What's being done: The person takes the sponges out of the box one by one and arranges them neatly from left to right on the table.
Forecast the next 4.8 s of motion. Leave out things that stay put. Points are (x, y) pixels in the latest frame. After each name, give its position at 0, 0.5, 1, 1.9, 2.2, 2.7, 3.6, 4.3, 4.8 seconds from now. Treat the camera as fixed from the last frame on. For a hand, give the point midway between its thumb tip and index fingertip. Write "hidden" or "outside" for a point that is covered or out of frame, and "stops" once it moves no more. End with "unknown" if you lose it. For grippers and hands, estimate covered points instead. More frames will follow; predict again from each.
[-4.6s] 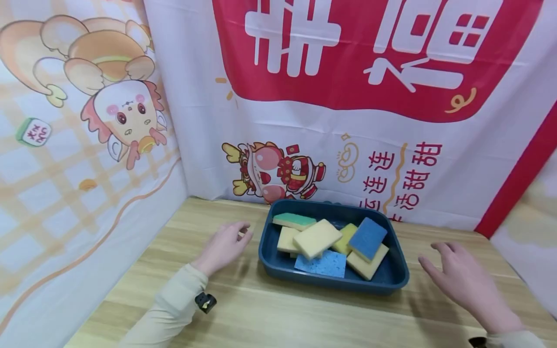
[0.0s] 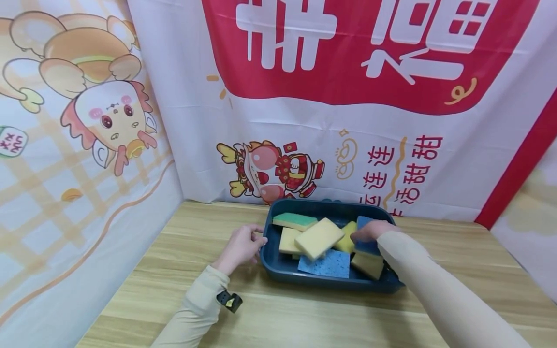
blue-topped scouring sponge: (369, 237) (370, 236) (371, 232) (373, 231) (374, 234) (367, 242) (329, 269) (300, 295) (275, 319)
right hand: (360, 232) (357, 238) (360, 231) (363, 240) (365, 245) (361, 261) (325, 293) (297, 321) (272, 341)

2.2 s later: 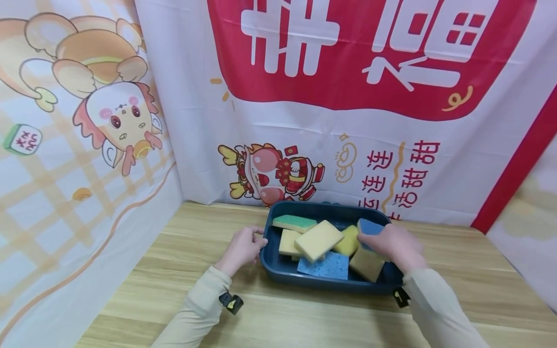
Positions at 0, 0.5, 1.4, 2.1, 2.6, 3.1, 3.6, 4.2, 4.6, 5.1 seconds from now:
blue-topped scouring sponge: (372, 236) (367, 243) (329, 269) (299, 295) (275, 318) (268, 314) (265, 310) stops
right hand: (364, 246) (360, 263) (324, 293) (297, 321) (272, 341) (260, 331) (254, 327) stops

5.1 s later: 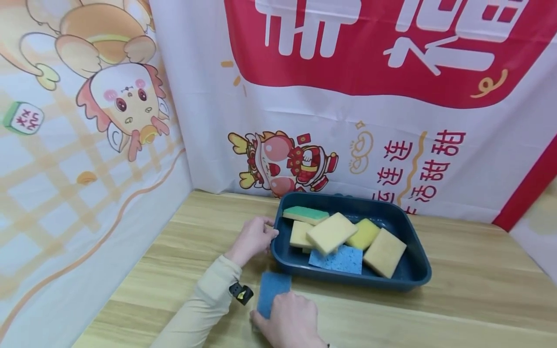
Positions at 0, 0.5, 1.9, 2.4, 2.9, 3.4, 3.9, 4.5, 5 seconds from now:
right hand: (263, 318) (263, 318) (261, 318) (271, 309) (276, 295) (289, 274) (330, 247) (354, 249) (376, 258)

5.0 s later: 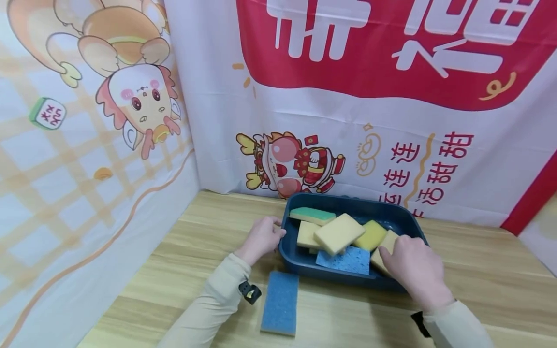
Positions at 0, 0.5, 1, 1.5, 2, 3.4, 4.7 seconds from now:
right hand: (385, 258) (389, 255) (376, 250) (386, 249) (381, 250) (376, 253) (373, 251)

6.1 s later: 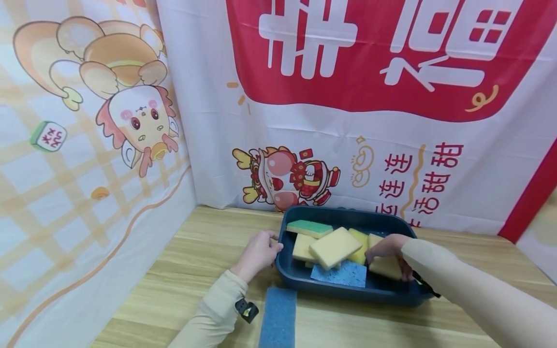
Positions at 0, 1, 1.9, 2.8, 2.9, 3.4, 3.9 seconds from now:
pale yellow sponge: (386, 257) (396, 262) (395, 251) (388, 254) (387, 256) (384, 257) (381, 273)
right hand: (380, 257) (386, 260) (385, 253) (382, 266) (381, 267) (379, 270) (378, 287)

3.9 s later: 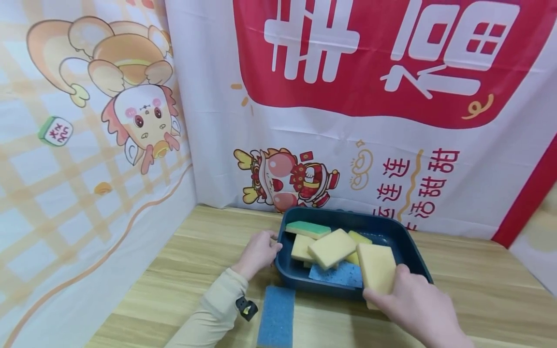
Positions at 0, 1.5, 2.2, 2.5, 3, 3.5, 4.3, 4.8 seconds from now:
pale yellow sponge: (379, 274) (323, 322) (318, 321) (317, 322) (316, 322) (315, 320) stops
right hand: (375, 287) (321, 343) (312, 344) (311, 343) (310, 344) (306, 342) stops

